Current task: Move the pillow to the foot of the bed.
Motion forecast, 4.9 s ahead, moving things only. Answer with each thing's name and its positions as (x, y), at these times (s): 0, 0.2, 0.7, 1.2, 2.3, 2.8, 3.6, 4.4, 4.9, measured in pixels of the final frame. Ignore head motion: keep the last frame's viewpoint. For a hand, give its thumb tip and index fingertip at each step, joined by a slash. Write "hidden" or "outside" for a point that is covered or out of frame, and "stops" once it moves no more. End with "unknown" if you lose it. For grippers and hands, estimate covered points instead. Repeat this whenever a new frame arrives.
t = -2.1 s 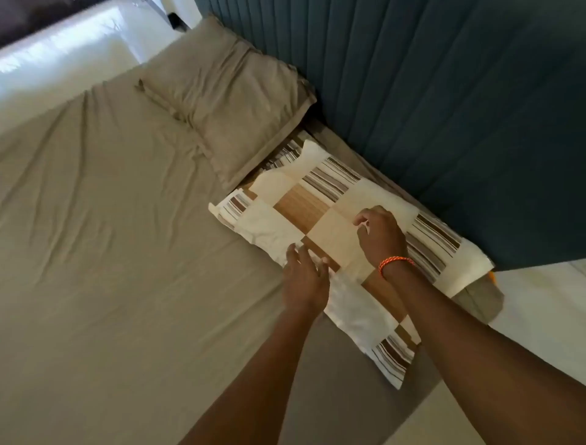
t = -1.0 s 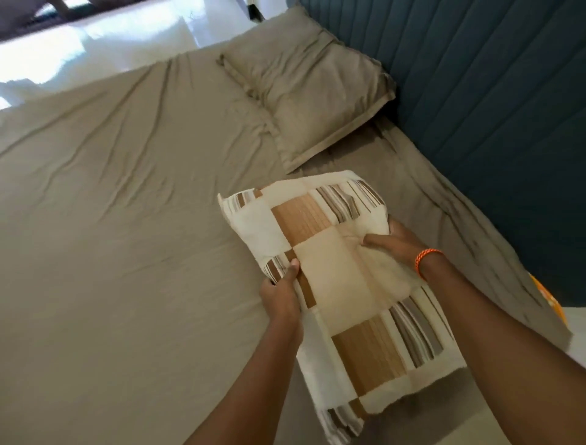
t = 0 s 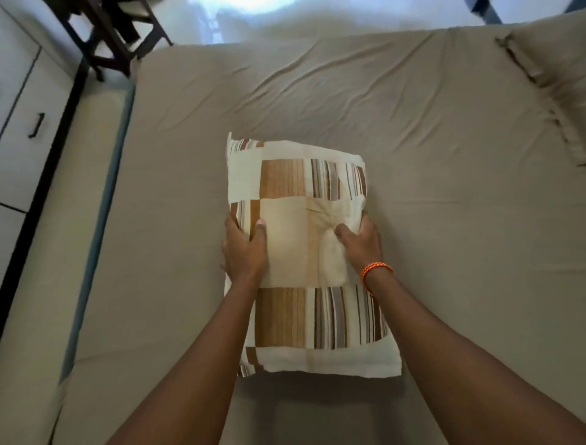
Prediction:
cream and brown patchwork pillow: (305, 257) (258, 254) (240, 256) stops
plain taupe pillow: (554, 78) (554, 78) (554, 78) (554, 78) (554, 78) outside (547, 155) (521, 187) (535, 218)
left hand: (259, 219)/(235, 209) (204, 219)/(182, 213) (230, 213)/(213, 197) (407, 193)/(408, 185) outside outside outside/(559, 159) outside/(552, 163) outside
right hand: (337, 226)/(345, 219) (284, 224)/(292, 214) (300, 226)/(304, 219) (455, 205)/(455, 199) outside outside outside outside outside

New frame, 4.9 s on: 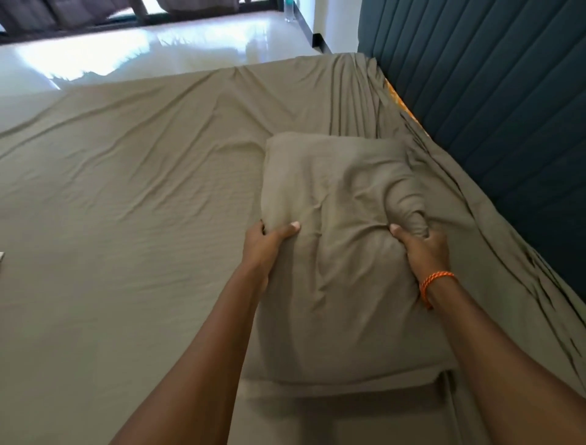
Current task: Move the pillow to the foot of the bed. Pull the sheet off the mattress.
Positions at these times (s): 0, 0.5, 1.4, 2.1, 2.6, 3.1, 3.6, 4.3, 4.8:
plain taupe pillow: (343, 261) (213, 337) outside outside outside outside outside outside outside
left hand: (300, 227)/(289, 224) outside/(6, 329) unknown
right hand: (391, 226)/(399, 236) (208, 305)/(225, 329) unknown

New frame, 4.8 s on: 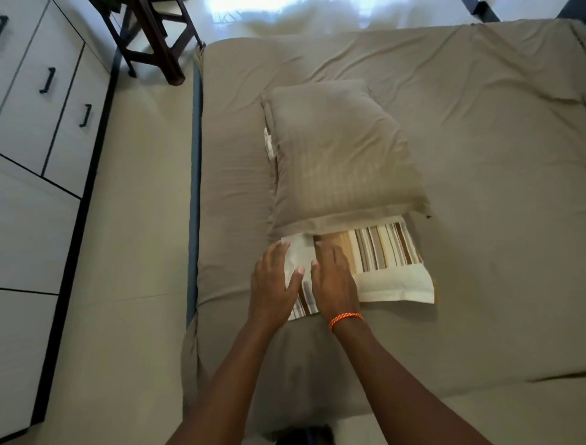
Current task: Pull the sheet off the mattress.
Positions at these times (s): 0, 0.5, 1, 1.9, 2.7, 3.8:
taupe bed sheet: (449, 193) (449, 193) (449, 193) (309, 357) (296, 354) (400, 354)
left hand: (297, 265)/(285, 241) (237, 373)/(234, 349) (208, 393)/(207, 366) (274, 365)/(276, 343) (217, 367)/(222, 350) (309, 359)/(314, 344)
right hand: (316, 262)/(316, 246) (244, 387)/(249, 368) (209, 411)/(217, 388) (338, 364)/(334, 345) (232, 426)/(230, 418) (356, 351)/(349, 349)

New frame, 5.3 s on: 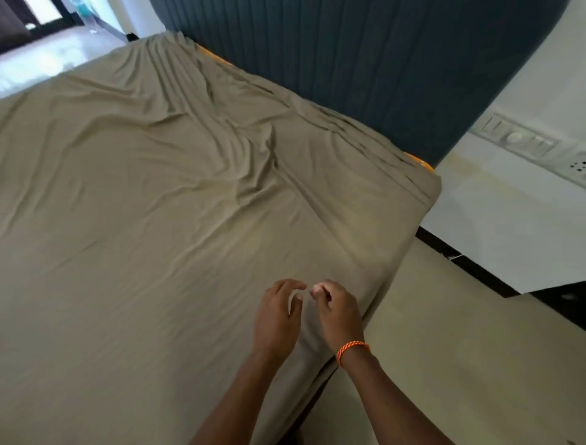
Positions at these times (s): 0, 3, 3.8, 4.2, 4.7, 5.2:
taupe bed sheet: (192, 220) (268, 162) (234, 183) (121, 239) stops
left hand: (298, 294)/(306, 286) (333, 178)/(331, 183) (317, 182)/(319, 188) (273, 185)/(276, 175) outside/(21, 256) unknown
right hand: (318, 285)/(313, 296) (352, 192)/(363, 174) (315, 149)/(322, 140) (301, 165)/(299, 166) (76, 193)/(82, 217) unknown

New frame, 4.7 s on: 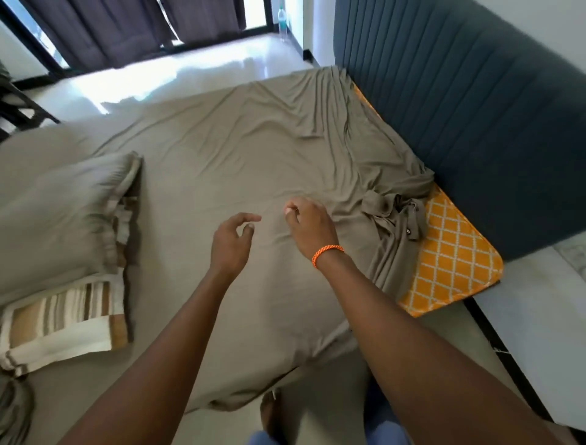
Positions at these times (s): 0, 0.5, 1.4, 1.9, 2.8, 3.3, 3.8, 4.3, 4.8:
taupe bed sheet: (247, 193) (247, 193) (247, 193) (247, 193) (247, 193) (247, 193) (247, 193) (247, 193) (89, 171)
left hand: (248, 227)/(260, 220) (76, 317)/(94, 312) outside outside outside outside outside outside outside
right hand: (292, 211)/(289, 218) (99, 307)/(100, 315) outside outside outside outside outside outside/(3, 142) outside/(4, 145)

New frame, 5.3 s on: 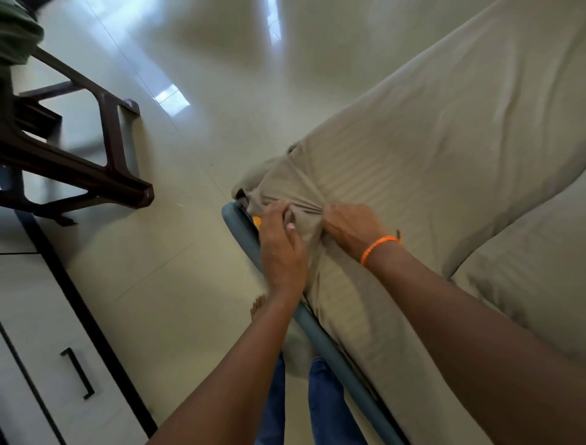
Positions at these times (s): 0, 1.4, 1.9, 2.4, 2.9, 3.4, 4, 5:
taupe bed sheet: (440, 184) (562, 159) outside stops
left hand: (288, 227)/(288, 204) (348, 246)/(360, 241) (313, 191)/(329, 181) outside outside outside outside outside
right hand: (339, 224)/(337, 221) (460, 315)/(470, 300) (365, 214)/(368, 205) outside/(182, 19) outside outside outside outside

